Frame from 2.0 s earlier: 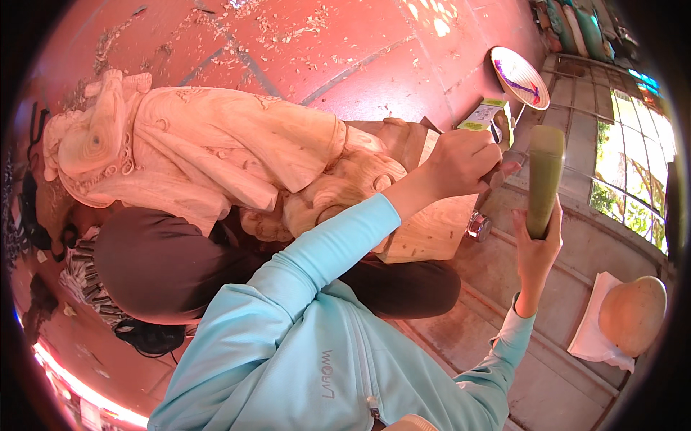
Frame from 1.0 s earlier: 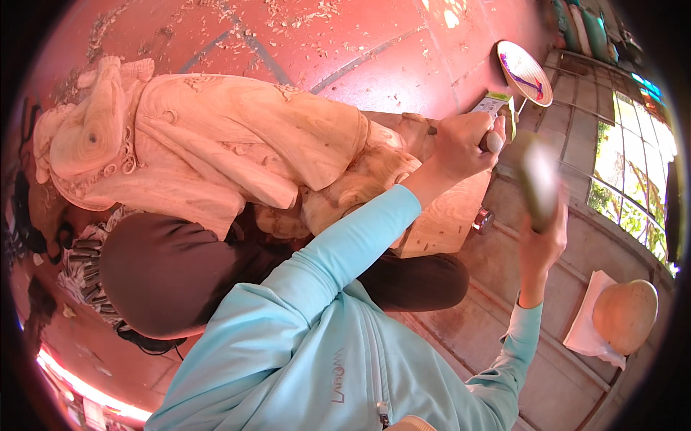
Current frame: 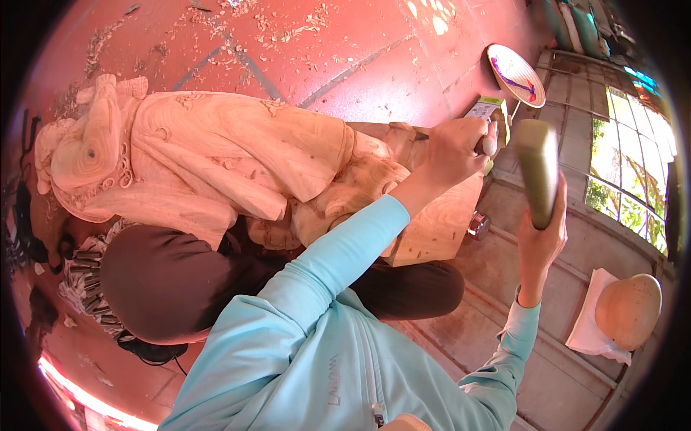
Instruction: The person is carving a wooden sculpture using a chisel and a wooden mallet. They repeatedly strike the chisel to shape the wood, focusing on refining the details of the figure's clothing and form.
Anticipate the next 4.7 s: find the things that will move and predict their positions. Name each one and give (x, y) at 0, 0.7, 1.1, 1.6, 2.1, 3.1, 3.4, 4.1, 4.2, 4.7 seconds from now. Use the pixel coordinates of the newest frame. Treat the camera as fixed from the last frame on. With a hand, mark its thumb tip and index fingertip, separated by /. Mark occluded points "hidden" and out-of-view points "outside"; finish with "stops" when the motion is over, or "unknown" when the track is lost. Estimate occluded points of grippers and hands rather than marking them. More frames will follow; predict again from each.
wooden-handled chisel: (471, 142) (461, 147) (459, 148) (473, 173) (455, 154) (458, 159) (461, 160) (458, 165) (457, 169) (454, 172)
long green mallet: (542, 200) (566, 225) (534, 210) (537, 218) (563, 231) (544, 226) (548, 231) (565, 246) (540, 226) (554, 241)
left hand: (492, 133)/(476, 145) (487, 126)/(465, 148) (485, 128)/(462, 149) (500, 160)/(481, 171) (481, 130)/(459, 155) (482, 140)/(463, 158) (486, 140)/(467, 161) (486, 146)/(461, 168) (484, 147)/(459, 170) (478, 149)/(457, 171)
right hand: (536, 208)/(555, 172) (542, 214)/(561, 201) (533, 212)/(554, 184) (530, 220)/(557, 192) (543, 219)/(560, 203) (524, 221)/(552, 195) (529, 231)/(559, 209) (538, 230)/(565, 217) (532, 226)/(554, 202) (523, 232)/(549, 207)

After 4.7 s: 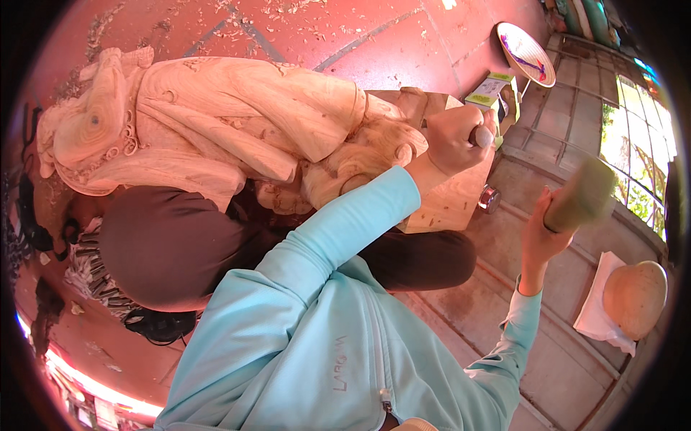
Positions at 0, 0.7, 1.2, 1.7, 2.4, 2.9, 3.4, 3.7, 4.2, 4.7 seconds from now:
wooden-handled chisel: (468, 135) (463, 138) (436, 109) (437, 133) (423, 110) hidden hidden hidden (449, 161) (458, 102)
long green mallet: (567, 211) (526, 186) (541, 207) (542, 196) (521, 193) (523, 187) (524, 163) (523, 175) (520, 181) (539, 187)
left hand: (491, 113)/(471, 134) (486, 121)/(468, 137) (470, 91)/(446, 119) (464, 118)/(450, 130) (450, 104)/(442, 112) (434, 127)/(441, 120) (429, 127)/(438, 111) (416, 137)/(430, 122) (464, 147)/(453, 156) (497, 103)/(484, 96)
right hand: (536, 201)/(562, 176) (529, 197)/(557, 169) (532, 215)/(563, 195) (530, 204)/(568, 187) (518, 197)/(544, 175) (519, 181)/(534, 162) (520, 173)/(551, 148) (518, 175)/(531, 149) (517, 191)/(544, 165) (521, 183)/(539, 171)

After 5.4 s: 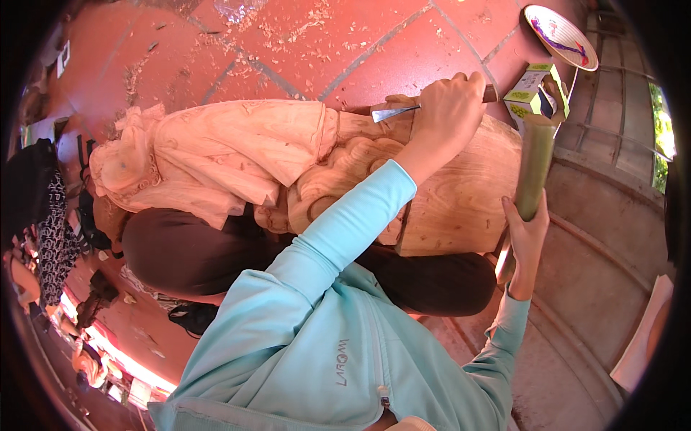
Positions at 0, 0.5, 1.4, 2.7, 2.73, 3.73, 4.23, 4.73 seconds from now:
wooden-handled chisel: (434, 102) (348, 96) (269, 138) (293, 161) (294, 159) hidden hidden hidden
long green mallet: (529, 194) (501, 181) (500, 175) (428, 188) (423, 189) (426, 197) (441, 206) (452, 187)
left hand: (480, 103)/(470, 95) (349, 121)/(352, 87) (277, 122)/(249, 114) (321, 140)/(310, 122) (320, 139)/(308, 121) (323, 140)/(316, 125) (327, 142)/(317, 123) (305, 122)/(297, 107)
right hand: (506, 199)/(525, 177) (484, 187)/(499, 163) (484, 184)/(503, 157) (432, 172)/(375, 146) (429, 174)/(374, 150) (459, 179)/(427, 173) (461, 177)/(453, 177) (469, 186)/(472, 150)

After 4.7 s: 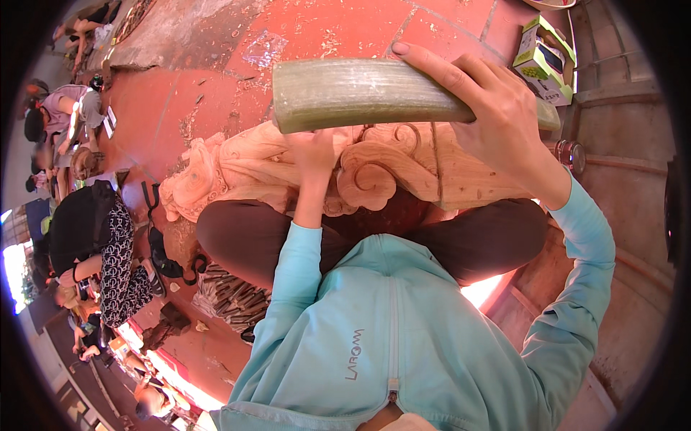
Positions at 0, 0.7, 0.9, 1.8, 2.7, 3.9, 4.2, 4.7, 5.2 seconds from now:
wooden-handled chisel: hidden (325, 129) (326, 127) (330, 104) (326, 102) (321, 93) (324, 93) (326, 86) (323, 84)
long green mallet: (425, 94) (405, 76) (405, 74) (432, 68) (413, 53) (410, 14) (417, 35) (415, 31) (399, 7)
left hand: (331, 110)/(323, 102) (356, 113)/(338, 106) (355, 110)/(339, 104) (352, 90)/(337, 84) (346, 97)/(315, 78) (343, 85)/(308, 66) (339, 89)/(310, 67) (351, 77)/(319, 60) (345, 80)/(312, 57)
right hand: (452, 100)/(405, 52) (436, 84)/(384, 40) (432, 78)/(376, 39) (426, 77)/(376, 35) (412, 52)/(351, 28) (422, 36)/outside (422, 35)/(357, 3) (415, 44)/outside (406, 33)/outside

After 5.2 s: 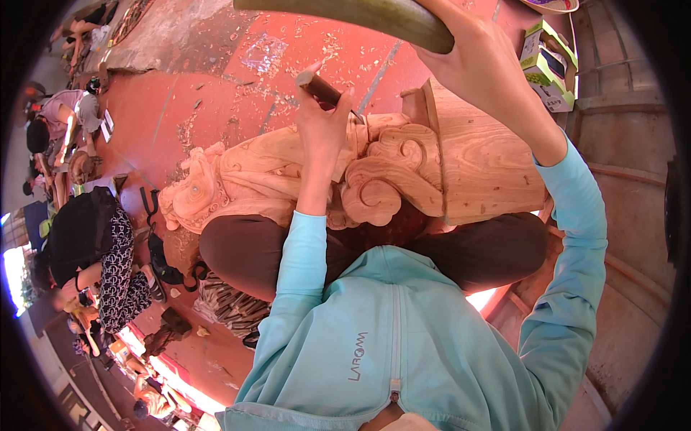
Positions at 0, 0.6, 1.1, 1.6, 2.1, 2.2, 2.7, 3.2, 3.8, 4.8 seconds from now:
wooden-handled chisel: (328, 96) (334, 94) (326, 93) (340, 86) (341, 78) (341, 77) (331, 118) (348, 145) (306, 120) (365, 71)
long green mallet: (416, 24) (426, 42) (424, 47) (430, 35) (425, 23) (439, 27) (447, 75) (435, 110) (462, 98) (470, 50)
left hand: (351, 92)/(317, 67) (352, 92)/(324, 77) (350, 89)/(316, 67) (357, 88)/(328, 63) (355, 82)/(328, 58) (358, 77)/(328, 56) (350, 112)/(322, 88) (366, 134)/(354, 126) (317, 100)/(314, 108) (382, 56)/(384, 53)
right hand: (421, 51)/outside (430, 50)/(366, 4) (431, 49)/(377, 6) (435, 36)/(368, 7) (432, 21)/outside (437, 26)/(367, 1) (451, 81)/(406, 24) (444, 103)/(381, 86) (469, 111)/(451, 59) (456, 57)/(453, 13)

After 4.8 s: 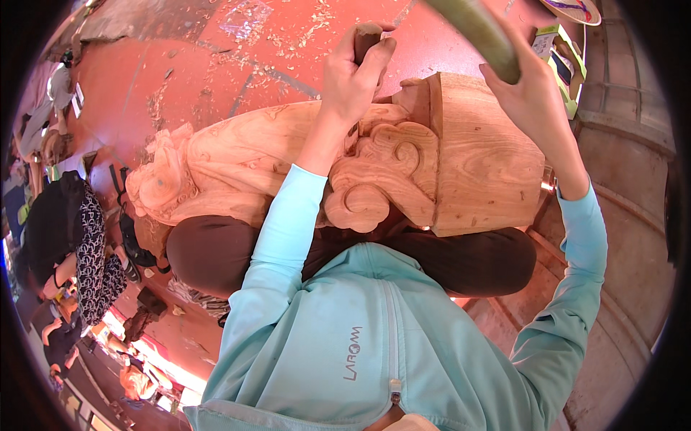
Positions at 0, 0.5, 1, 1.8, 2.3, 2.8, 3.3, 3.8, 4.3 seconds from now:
wooden-handled chisel: (365, 56) (352, 55) (354, 66) (340, 67) (357, 72) (350, 73) (333, 76) (346, 82) (289, 85)
long green mallet: (500, 56) (497, 47) (480, 59) (507, 68) (485, 58) (498, 36) (512, 57) (478, 65) (489, 56)
left hand: (389, 42)/(391, 37) (373, 39)/(377, 37) (374, 49)/(377, 41) (364, 50)/(366, 44) (379, 58)/(380, 53) (374, 59)/(373, 60) (352, 57)/(356, 51) (367, 68)/(369, 52) (289, 55)/(306, 37)
right hand: (481, 59)/(490, 8) (489, 51)/outside (481, 62)/(462, 8) (486, 78)/(494, 23) (482, 63)/(470, 10) (490, 59)/outside (487, 67)/(500, 10) (482, 68)/(458, 14) (476, 68)/(464, 0)

